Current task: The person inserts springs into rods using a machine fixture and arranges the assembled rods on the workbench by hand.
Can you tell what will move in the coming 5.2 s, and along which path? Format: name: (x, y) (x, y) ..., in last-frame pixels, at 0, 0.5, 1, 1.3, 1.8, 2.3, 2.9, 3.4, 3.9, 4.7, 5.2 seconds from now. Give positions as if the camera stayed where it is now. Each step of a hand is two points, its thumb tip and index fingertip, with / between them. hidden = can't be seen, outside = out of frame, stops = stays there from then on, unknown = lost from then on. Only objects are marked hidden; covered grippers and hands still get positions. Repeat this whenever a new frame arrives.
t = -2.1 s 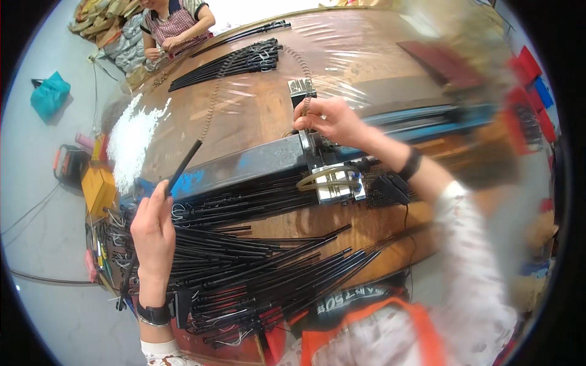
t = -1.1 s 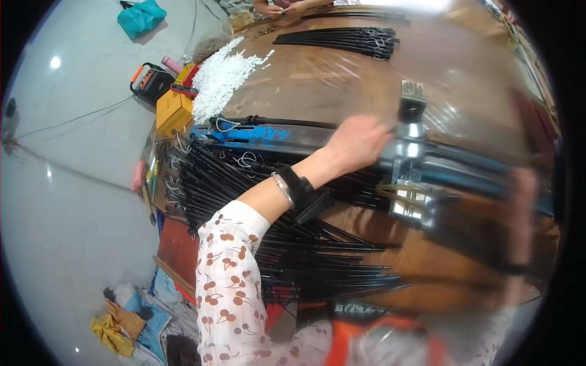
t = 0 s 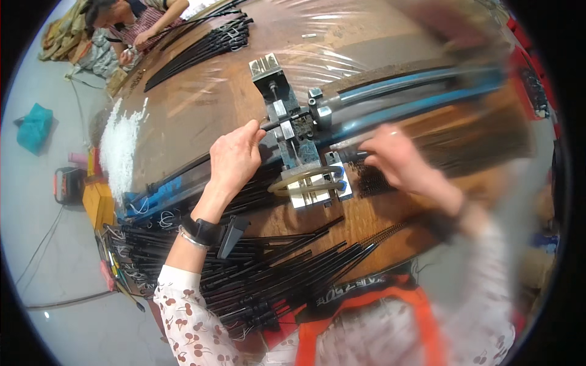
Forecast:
black rod with cord loop: (201, 160) (183, 132) (197, 130) stops
black rod with cord loop: hidden hidden hidden (210, 258) (285, 240) (390, 202) (467, 114) (417, 109) (205, 182) (136, 221) (164, 188)
long coil spring: hidden hidden hidden hidden (416, 206) (426, 174) (467, 117) (435, 121) (320, 67) (198, 93) hidden
left hand: (260, 132)/(251, 137) (208, 141)/(205, 139) (237, 239)/(239, 234) (230, 247)/(228, 239) (314, 226)/(324, 209) (342, 195)/(359, 174) (381, 123)/(391, 110) (326, 124)/(347, 105) (210, 152)/(219, 126) (158, 202)/(151, 187) (259, 134)/(259, 123)
right hand: (368, 157)/(364, 143) (374, 195)/(376, 185) (370, 186)/(379, 181) (365, 189)/(373, 184) (363, 221)/(362, 208) (402, 175)/(407, 152) (465, 116)/(477, 102) (430, 137)/(436, 109) (402, 113)/(399, 94) (279, 123)/(282, 118) (437, 75)/(437, 71)

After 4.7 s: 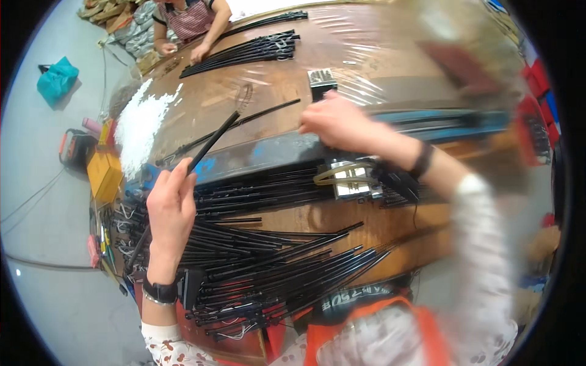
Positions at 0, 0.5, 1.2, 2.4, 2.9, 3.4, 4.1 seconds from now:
black rod with cord loop: (179, 180) (233, 146) (230, 152) (234, 124) stops
black rod with cord loop: hidden hidden hidden hidden (263, 265) (281, 264) (391, 148)
left hand: (189, 177)/(187, 159) (298, 137)/(299, 128) (299, 133)/(290, 136) (314, 239)/(305, 235) (314, 243)/(315, 240) (347, 249)/(348, 241) (404, 156)/(419, 144)
right hand: (316, 132)/(320, 128) (451, 115)/(450, 112) (419, 168)/(418, 155) (391, 201)/(397, 198) (389, 215)/(396, 213) (400, 220)/(402, 219) (453, 167)/(464, 142)

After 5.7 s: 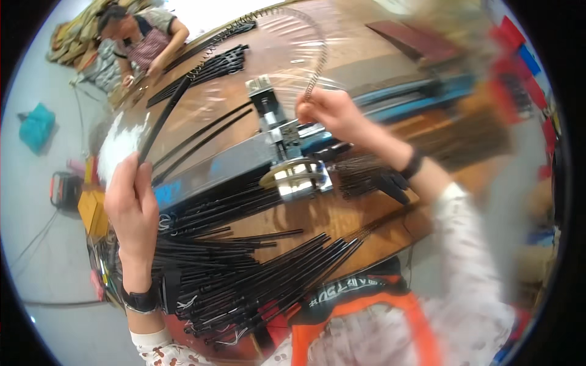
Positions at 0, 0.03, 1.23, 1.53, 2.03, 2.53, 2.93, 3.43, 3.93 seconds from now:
black rod with cord loop: (137, 169) (132, 176) (183, 175) (189, 176) (197, 169) (202, 171) (184, 155) stops
black rod with cord loop: hidden hidden hidden hidden hidden hidden hidden (251, 278) (264, 272)
long coil spring: (279, 11) (267, 13) hidden hidden hidden hidden hidden hidden hidden
left hand: (137, 170)/(133, 160) (132, 175)/(127, 164) (234, 155)/(239, 149) (249, 151)/(250, 141) (249, 143)/(241, 147) (251, 144)/(244, 148) (209, 146)/(205, 144) (286, 265)/(282, 259) (333, 240)/(330, 229)
right hand: (306, 111)/(302, 109) (285, 107)/(280, 107) (401, 85)/(399, 83) (405, 91)/(403, 88) (378, 152)/(375, 139) (351, 163)/(348, 153) (364, 208)/(360, 200) (356, 206)/(360, 201) (358, 219)/(355, 213)

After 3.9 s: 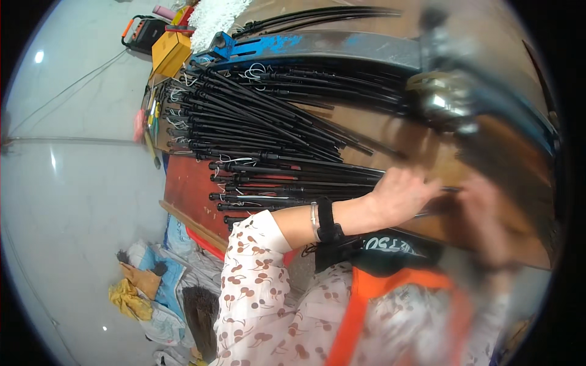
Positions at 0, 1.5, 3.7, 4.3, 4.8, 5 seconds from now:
black rod with cord loop: (339, 176) (404, 50) (330, 37) (339, 38) (360, 33) (330, 21)
left hand: (426, 196)/(430, 182) (470, 67)/(499, 69) (426, 53)/(419, 50) (419, 45)/(409, 43) (419, 38)/(411, 35) (376, 25)/(378, 20)
right hand: (461, 195)/(463, 188) (523, 143)/(538, 124) unknown

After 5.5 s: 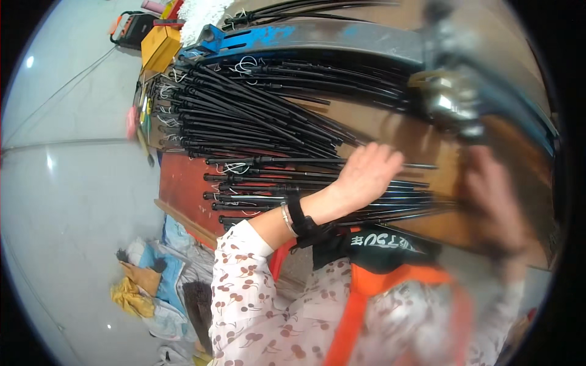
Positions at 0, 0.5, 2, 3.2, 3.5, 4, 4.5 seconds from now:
black rod with cord loop: (320, 162) (391, 176) (504, 62) (224, 19) (228, 22) (318, 8) (328, 9)
long coil spring: hidden (509, 217) (549, 166) outside outside hidden hidden
left hand: (396, 171)/(392, 165) (442, 188)/(434, 181) (503, 78)/(522, 83) (221, 26)/(226, 3) (256, 15)/outside (418, 28)/(414, 22) (428, 30)/(420, 24)
right hand: (472, 174)/(472, 159) (477, 194)/(476, 184) (540, 163)/(552, 142) (427, 16)/(429, 17) (482, 46)/(483, 43) unknown

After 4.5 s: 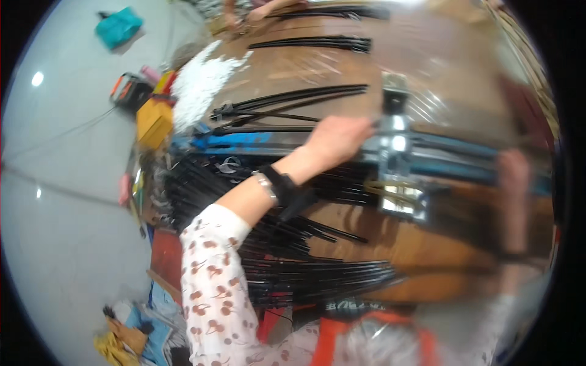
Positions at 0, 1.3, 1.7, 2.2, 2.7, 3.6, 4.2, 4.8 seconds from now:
black rod with cord loop: hidden hidden (290, 256) (329, 253) (284, 255) (453, 169) (441, 151) (318, 98)
long coil spring: hidden hidden hidden hidden hidden (505, 221) (498, 189) (443, 110)
left hand: (368, 135)/(362, 129) (316, 134)/(322, 126) (328, 256)/(323, 251) (391, 252)/(387, 247) (378, 251)/(390, 235) (456, 178)/(484, 178) (449, 163)/(466, 159) (326, 103)/(341, 82)
right hand: (503, 161)/(503, 155) (425, 231)/(424, 225) (439, 220)/(434, 214) (414, 254)/(416, 249) (420, 249)/(421, 245) (503, 206)/(523, 188) (488, 188)/(504, 168) (481, 176)/(483, 165)

